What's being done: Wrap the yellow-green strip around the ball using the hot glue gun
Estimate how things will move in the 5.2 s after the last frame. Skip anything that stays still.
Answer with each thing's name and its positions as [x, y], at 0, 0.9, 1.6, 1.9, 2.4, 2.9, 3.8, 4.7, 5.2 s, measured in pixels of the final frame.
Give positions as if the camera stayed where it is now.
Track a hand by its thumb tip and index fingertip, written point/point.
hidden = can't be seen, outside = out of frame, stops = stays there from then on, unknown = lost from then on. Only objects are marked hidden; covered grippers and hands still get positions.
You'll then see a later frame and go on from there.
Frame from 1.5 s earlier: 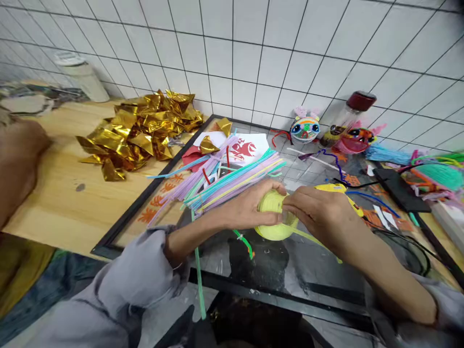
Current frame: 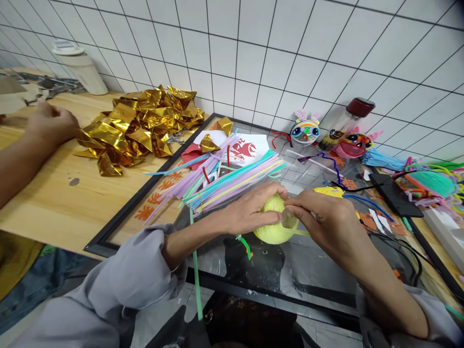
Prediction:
yellow-green pipe cleaner strip: [297, 231] [295, 229] [294, 217] [286, 215] [285, 215] [284, 214] [283, 213] [287, 215] hidden
left hand: [283, 217]/[289, 203] [284, 214]/[283, 214] [279, 235]/[283, 203] [281, 235]/[285, 203] [281, 235]/[286, 206] [283, 235]/[288, 207] [282, 208]/[282, 207] [279, 204]/[281, 201] [277, 187]/[283, 200]
right hand: [292, 205]/[289, 220] [302, 210]/[284, 206] [295, 219]/[288, 214] [295, 217]/[282, 219] [297, 218]/[283, 220] [293, 218]/[282, 221] [293, 225]/[279, 224] [297, 223]/[280, 222] [294, 223]/[278, 224]

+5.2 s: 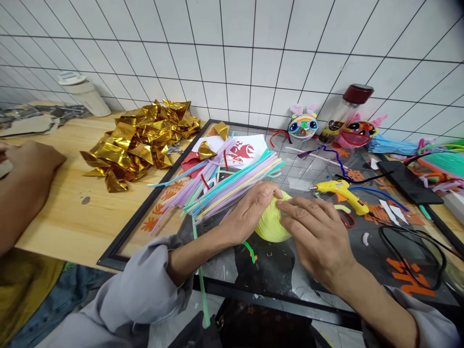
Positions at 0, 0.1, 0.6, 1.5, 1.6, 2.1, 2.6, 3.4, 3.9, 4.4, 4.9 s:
ball wrapped in yellow-green pipe cleaners: [273, 217] [274, 217] [273, 217] [275, 216] [275, 216] [276, 215] [277, 215] [279, 210] [281, 210] stops
yellow-green pipe cleaner strip: hidden hidden hidden [284, 212] [284, 212] [286, 209] [316, 203] [312, 194] [310, 195] [306, 201] [309, 201]
yellow hot glue gun: [341, 191] [341, 191] [341, 191] [341, 191] [341, 191] [341, 191] [341, 191] [337, 189] [351, 170] [346, 179] [344, 179]
left hand: [272, 188]/[281, 200] [271, 189]/[283, 198] [270, 209]/[284, 202] [282, 225]/[287, 204] [284, 224]/[286, 203] [283, 224]/[288, 204] [283, 221]/[283, 203] [285, 214]/[285, 193] [290, 212]/[287, 190] [292, 215]/[290, 193] [292, 215]/[291, 194]
right hand: [294, 223]/[278, 225] [294, 222]/[278, 223] [296, 221]/[280, 222] [294, 218]/[284, 219] [296, 218]/[285, 220] [297, 215]/[290, 215] [369, 224]/[362, 218] [338, 194]/[346, 193] [347, 184]/[363, 172] [346, 189]/[363, 183] [353, 189]/[363, 182]

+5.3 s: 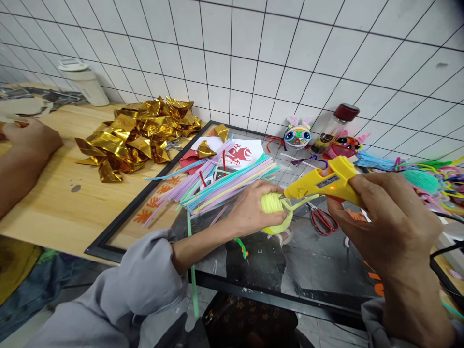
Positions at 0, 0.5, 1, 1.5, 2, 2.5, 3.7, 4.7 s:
yellow-green pipe cleaner strip: [302, 202] [302, 202] [304, 203] [305, 203] [309, 204] [310, 207] [284, 206] [290, 211]
yellow hot glue gun: [328, 183] [328, 183] [326, 182] [326, 183] [358, 178] [327, 200] [337, 202] [337, 202]
left hand: [284, 216]/[283, 195] [284, 215]/[284, 194] [284, 216]/[284, 196] [284, 216]/[284, 196] [282, 218]/[285, 199] [279, 220]/[284, 199] [281, 221]/[284, 202] [273, 202]/[283, 202]
right hand: [334, 192]/[336, 180] [335, 191]/[340, 181] [336, 193]/[337, 179] [337, 191]/[340, 181] [346, 188]/[358, 198] [337, 197]/[340, 199] [292, 214]/[278, 212] [291, 213]/[276, 214]

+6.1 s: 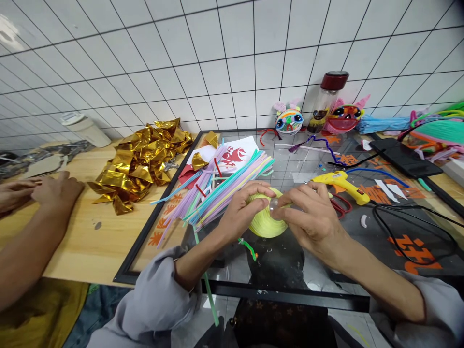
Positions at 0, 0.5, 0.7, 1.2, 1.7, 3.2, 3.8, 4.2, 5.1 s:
ball wrapped in yellow-green pipe cleaners: [268, 214] [268, 214] [267, 214] [267, 214] [268, 213] [271, 209] [265, 202] [261, 200] [269, 207]
yellow-green pipe cleaner strip: hidden hidden hidden hidden hidden [278, 200] [278, 179] [280, 167] [288, 171]
yellow hot glue gun: [341, 183] [341, 183] [341, 183] [341, 183] [341, 183] [341, 183] [341, 183] [341, 183] [331, 177]
left hand: [267, 202]/[276, 200] [266, 202]/[276, 199] [268, 204]/[276, 199] [269, 207]/[275, 199] [269, 208]/[271, 197] [277, 231]/[272, 200] [273, 216]/[263, 188] [268, 210]/[256, 186] [276, 219]/[263, 190]
right hand: [287, 208]/[273, 216] [288, 207]/[272, 216] [287, 207]/[272, 215] [282, 209]/[276, 215] [290, 208]/[277, 214] [285, 195]/[281, 197] [289, 178]/[287, 167] [350, 170]/[351, 174] [324, 187]/[333, 182]

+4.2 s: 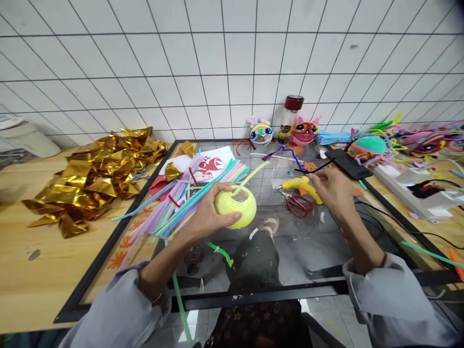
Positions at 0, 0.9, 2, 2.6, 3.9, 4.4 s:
ball wrapped in yellow-green pipe cleaners: [236, 206] [243, 212] [246, 215] [246, 215] [244, 221] [245, 225]
yellow-green pipe cleaner strip: [252, 174] [259, 178] [256, 176] [252, 193] [262, 182] [259, 181]
yellow hot glue gun: [302, 187] [292, 180] [283, 185] [283, 185] [281, 187] [279, 188]
left hand: [243, 215]/[232, 193] [249, 222]/[238, 197] [252, 227]/[240, 199] [250, 228]/[243, 199] [244, 236]/[240, 204] [244, 241]/[241, 208]
right hand: [311, 175]/[313, 178] [288, 190]/[295, 186] [281, 193]/[288, 187] [282, 196]/[288, 188] [281, 198]/[286, 190] [280, 199]/[283, 191]

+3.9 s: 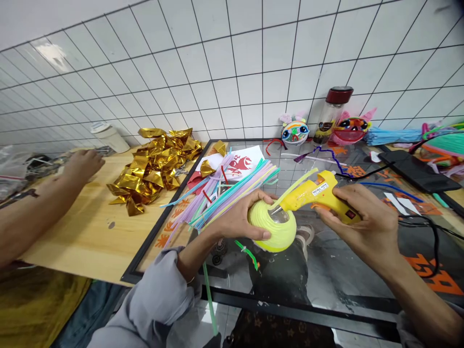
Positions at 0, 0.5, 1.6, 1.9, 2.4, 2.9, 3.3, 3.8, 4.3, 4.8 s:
yellow-green pipe cleaner strip: [296, 186] [291, 184] [309, 208] [308, 212] [304, 199] [303, 204] [278, 214] [280, 223] [278, 227] [283, 234]
yellow hot glue gun: [318, 193] [316, 194] [312, 195] [315, 197] [337, 192] [325, 200] [327, 201] [330, 203] stops
left hand: [273, 242]/[269, 207] [272, 247]/[269, 211] [269, 250]/[271, 213] [269, 249]/[272, 212] [266, 247]/[269, 211] [269, 247]/[271, 212] [270, 248]/[272, 212] [272, 252]/[277, 215] [272, 252]/[278, 216] [273, 253]/[279, 218]
right hand: [318, 206]/[325, 197] [315, 207]/[321, 198] [315, 209]/[318, 201] [320, 212]/[321, 202] [335, 201]/[343, 197] [340, 197]/[341, 197] [294, 218]/[279, 217] [299, 219]/[282, 225] [295, 225]/[280, 231] [284, 235]/[278, 235]

